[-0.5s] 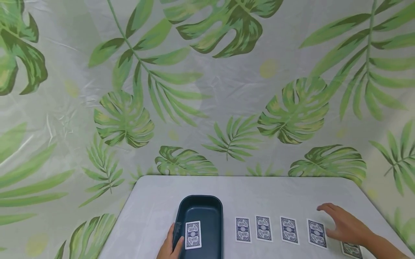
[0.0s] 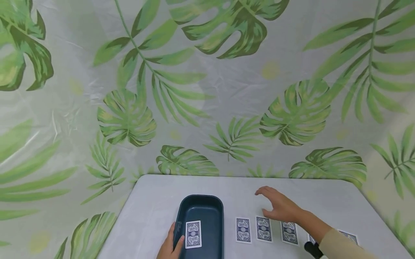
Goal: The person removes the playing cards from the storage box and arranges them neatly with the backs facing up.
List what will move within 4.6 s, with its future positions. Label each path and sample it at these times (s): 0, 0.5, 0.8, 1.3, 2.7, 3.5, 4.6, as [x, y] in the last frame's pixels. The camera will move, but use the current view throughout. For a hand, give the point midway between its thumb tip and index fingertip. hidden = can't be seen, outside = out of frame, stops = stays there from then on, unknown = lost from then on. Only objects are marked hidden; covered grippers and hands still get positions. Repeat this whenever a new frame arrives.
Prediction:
right hand: [260, 202] [208, 203] [195, 212] [191, 225] [191, 233] stops

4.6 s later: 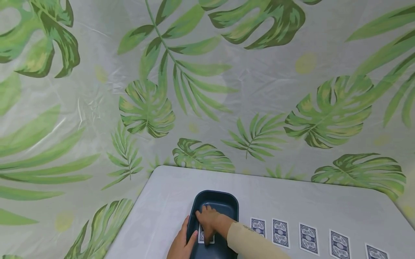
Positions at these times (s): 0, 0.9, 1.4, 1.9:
playing card with blue patterned back: [207, 231] [212, 222] [237, 206] [288, 199]
right hand: [203, 227] [208, 226] [235, 209] [280, 202]

